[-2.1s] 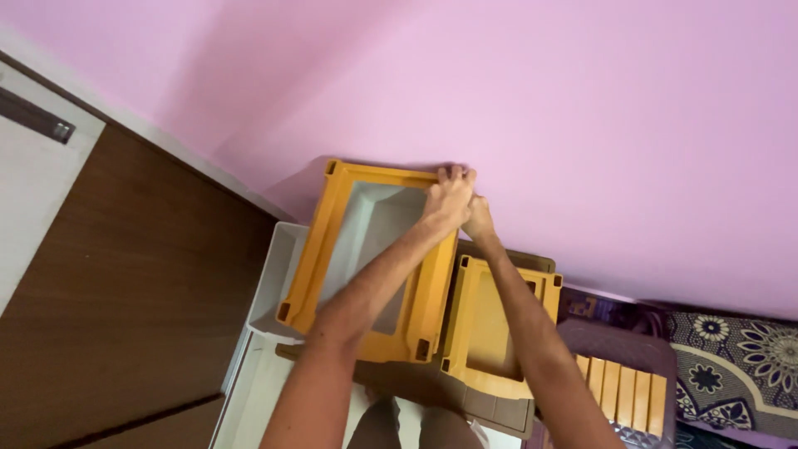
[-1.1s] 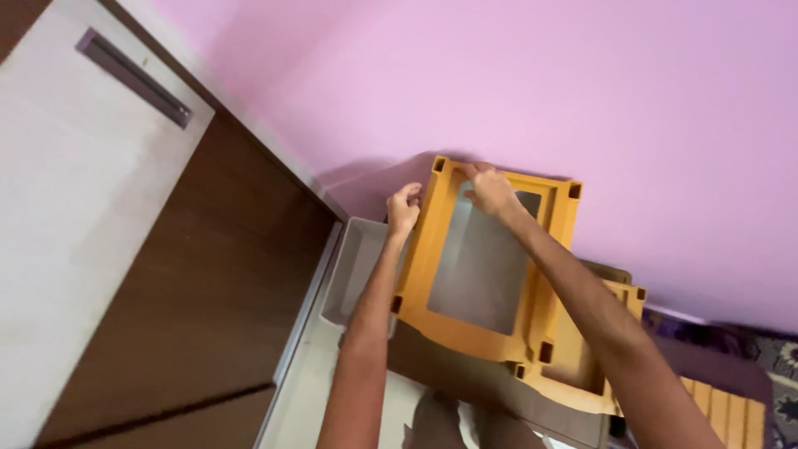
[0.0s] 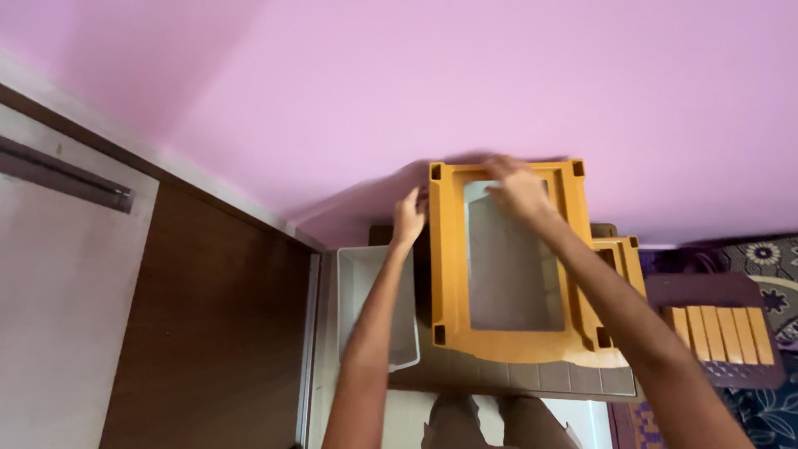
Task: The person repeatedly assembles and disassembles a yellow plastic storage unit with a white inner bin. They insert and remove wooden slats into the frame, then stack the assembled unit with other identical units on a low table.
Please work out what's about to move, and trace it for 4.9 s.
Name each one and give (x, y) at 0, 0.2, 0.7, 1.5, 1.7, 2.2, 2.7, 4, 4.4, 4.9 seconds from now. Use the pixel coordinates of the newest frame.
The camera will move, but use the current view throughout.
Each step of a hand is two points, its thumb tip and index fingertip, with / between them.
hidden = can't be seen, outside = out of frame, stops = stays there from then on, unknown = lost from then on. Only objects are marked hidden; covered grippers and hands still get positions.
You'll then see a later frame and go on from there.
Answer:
yellow rectangular plastic frame: (512, 258) (512, 254) (501, 261) (494, 260) (494, 252) (510, 248) (517, 241) (687, 368) (628, 335) (597, 316)
left hand: (425, 199)/(424, 187) (418, 215)/(415, 204) (431, 178)/(433, 178) (425, 185)/(418, 179) (428, 232)/(418, 224) (443, 345)/(429, 305) (443, 369)/(415, 322) (592, 444)/(574, 396) (580, 399)/(558, 375) (564, 372)/(550, 356)
right hand: (492, 189)/(490, 162) (606, 166)/(603, 153) (567, 185)/(561, 174) (571, 189)/(565, 186) (570, 229)/(569, 226) (580, 306)/(591, 297) (592, 331)/(598, 313) outside (693, 399)/(714, 396) (654, 377)/(666, 369)

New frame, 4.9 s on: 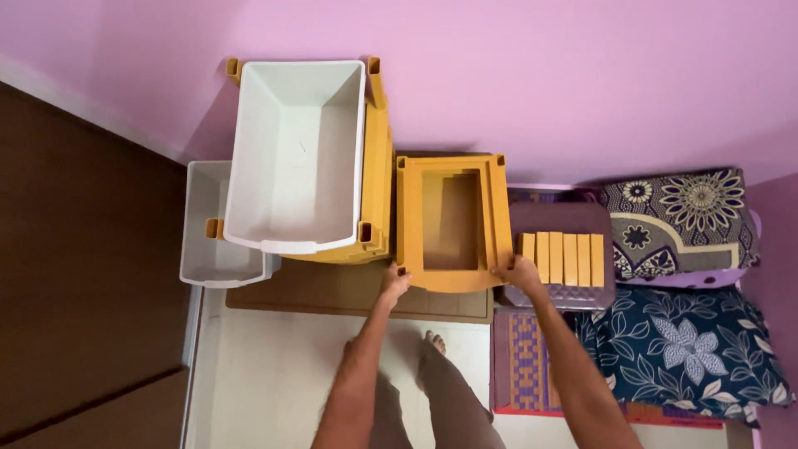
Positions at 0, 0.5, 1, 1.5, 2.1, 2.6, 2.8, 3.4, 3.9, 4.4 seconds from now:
yellow rectangular plastic frame: (453, 222) (450, 221) (422, 219) stops
white plastic bin: (298, 156) (298, 156) (298, 156) (298, 156) (289, 145) (97, 134) (41, 164) (188, 226) (222, 210) (229, 205)
left hand: (414, 270)/(407, 258) (417, 265)/(407, 255) (298, 256)/(297, 249) (252, 244)/(254, 238) (278, 223)/(279, 218) (125, 252)/(121, 232) (96, 281)/(90, 268) (189, 270)/(190, 270) (209, 252)/(212, 250) (214, 249)/(216, 247)
right hand: (488, 272)/(505, 267) (482, 263)/(501, 241) (351, 238)/(357, 208) (309, 241)/(304, 206) (330, 227)/(322, 225) (183, 235)/(165, 234) (159, 267)/(141, 263) (238, 293)/(229, 276) (271, 300)/(267, 274) (274, 302)/(268, 277)

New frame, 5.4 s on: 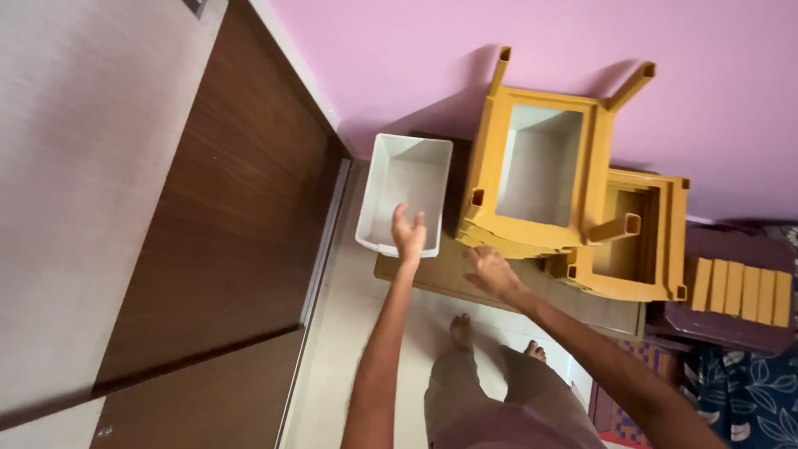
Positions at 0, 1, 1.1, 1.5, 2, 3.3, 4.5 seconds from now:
yellow square plastic post: (615, 229) (615, 229) (603, 224) (603, 226) (668, 197) (760, 337) (751, 303)
left hand: (419, 212)/(404, 202) (540, 267)/(565, 225) (531, 265)/(560, 228) (521, 256)/(554, 231) (523, 261)/(557, 231) (752, 348)/(744, 330) (722, 312)/(710, 298)
right hand: (466, 277)/(467, 253) (572, 221)/(603, 206) (565, 224)/(582, 219) (573, 222)/(576, 225) (628, 183)/(622, 188) (737, 335)/(750, 338) (735, 285)/(771, 287)

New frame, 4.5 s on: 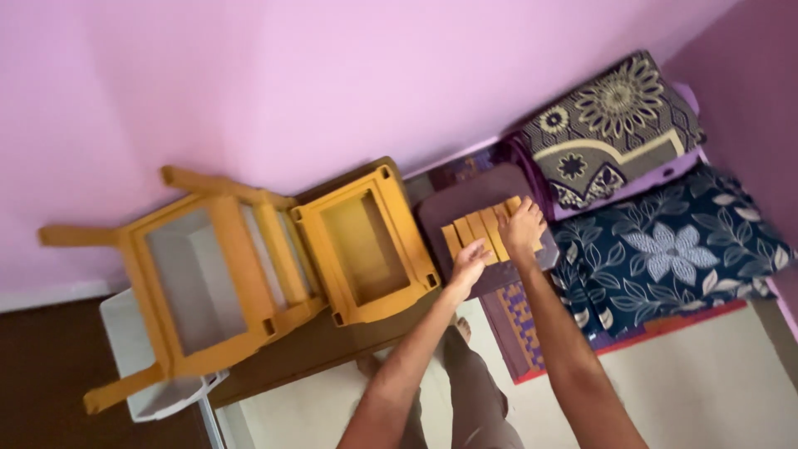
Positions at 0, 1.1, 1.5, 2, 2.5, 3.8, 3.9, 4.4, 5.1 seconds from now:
yellow square plastic post: (199, 182) (199, 182) (199, 182) (199, 182) (213, 155) (185, 244) (189, 264) (260, 304) (430, 301)
left hand: (493, 251)/(486, 237) (219, 314)/(217, 294) (279, 302)/(273, 278) (308, 255)/(304, 237) (306, 271)/(307, 244) (300, 267)/(300, 249) (296, 269)/(295, 253) (289, 281)/(300, 275) (438, 285)/(443, 277)
right hand: (497, 213)/(527, 197) (254, 263)/(269, 240) (256, 244)/(271, 220) (273, 188)/(283, 159) (253, 166)/(252, 145) (215, 208)/(225, 212) (223, 226)/(233, 229) (291, 280)/(305, 255) (435, 301)/(451, 291)

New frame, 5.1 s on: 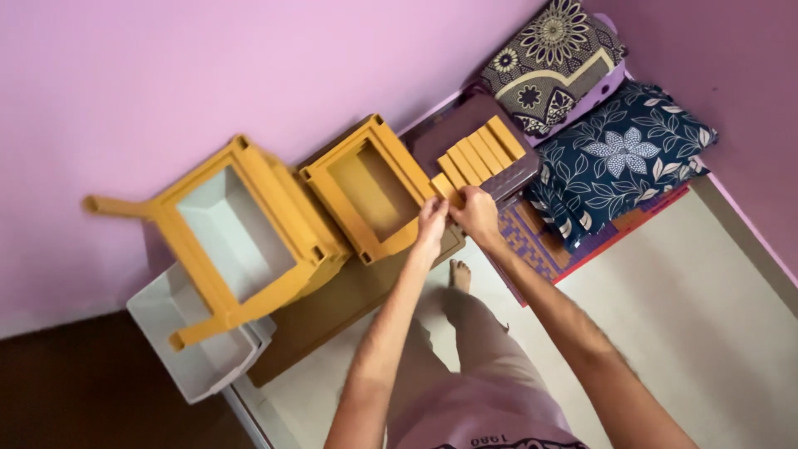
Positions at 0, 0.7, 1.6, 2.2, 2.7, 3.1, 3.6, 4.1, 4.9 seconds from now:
yellow square plastic post: (450, 196) (495, 150) (496, 143) (491, 136) stops
yellow square plastic post: (199, 332) (199, 332) (199, 332) (199, 332) (199, 332) (199, 332) (213, 304) (212, 302) (230, 257)
left hand: (446, 199)/(448, 194) (490, 171)/(486, 168) (487, 168)/(491, 165) (398, 210)/(398, 201) (273, 262)/(270, 249) (217, 306)/(217, 295) (250, 293)/(232, 297) (248, 288)/(240, 285) (248, 278)/(239, 274)
right hand: (450, 205)/(461, 194) (492, 167)/(502, 157) (491, 169)/(494, 157) (397, 207)/(395, 197) (274, 267)/(271, 257) (235, 297)/(229, 281) (231, 309)/(220, 283) (226, 308)/(222, 289) (241, 267)/(259, 247)

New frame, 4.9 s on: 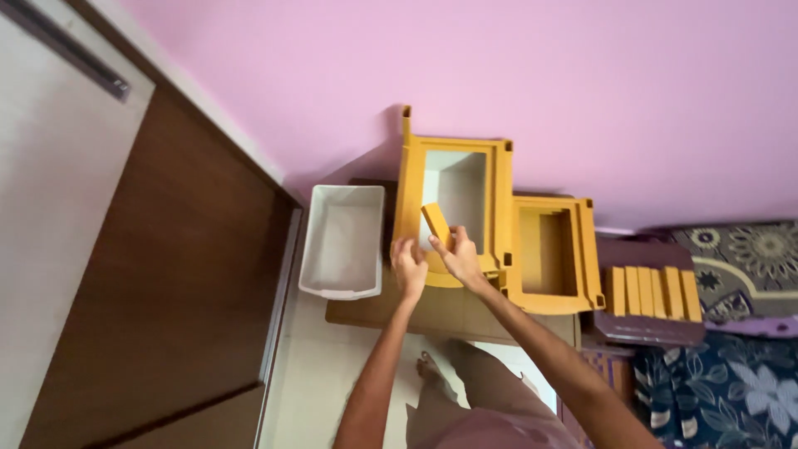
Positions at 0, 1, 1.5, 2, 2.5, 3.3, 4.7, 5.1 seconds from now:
yellow square plastic post: (438, 227) (621, 302) (643, 302) (646, 287) (659, 290) stops
left hand: (417, 250)/(413, 241) (598, 307)/(587, 291) (626, 317)/(615, 301) (631, 312)/(624, 298) (619, 309)/(612, 300) (461, 268)/(458, 257) (406, 248)/(402, 242) (420, 217)/(418, 211)
right hand: (431, 239)/(447, 234) (615, 330)/(616, 326) (630, 326)/(632, 326) (632, 310)/(636, 310) (618, 314)/(617, 312) (486, 276)/(483, 275) (432, 238)/(428, 239) (449, 210)/(446, 211)

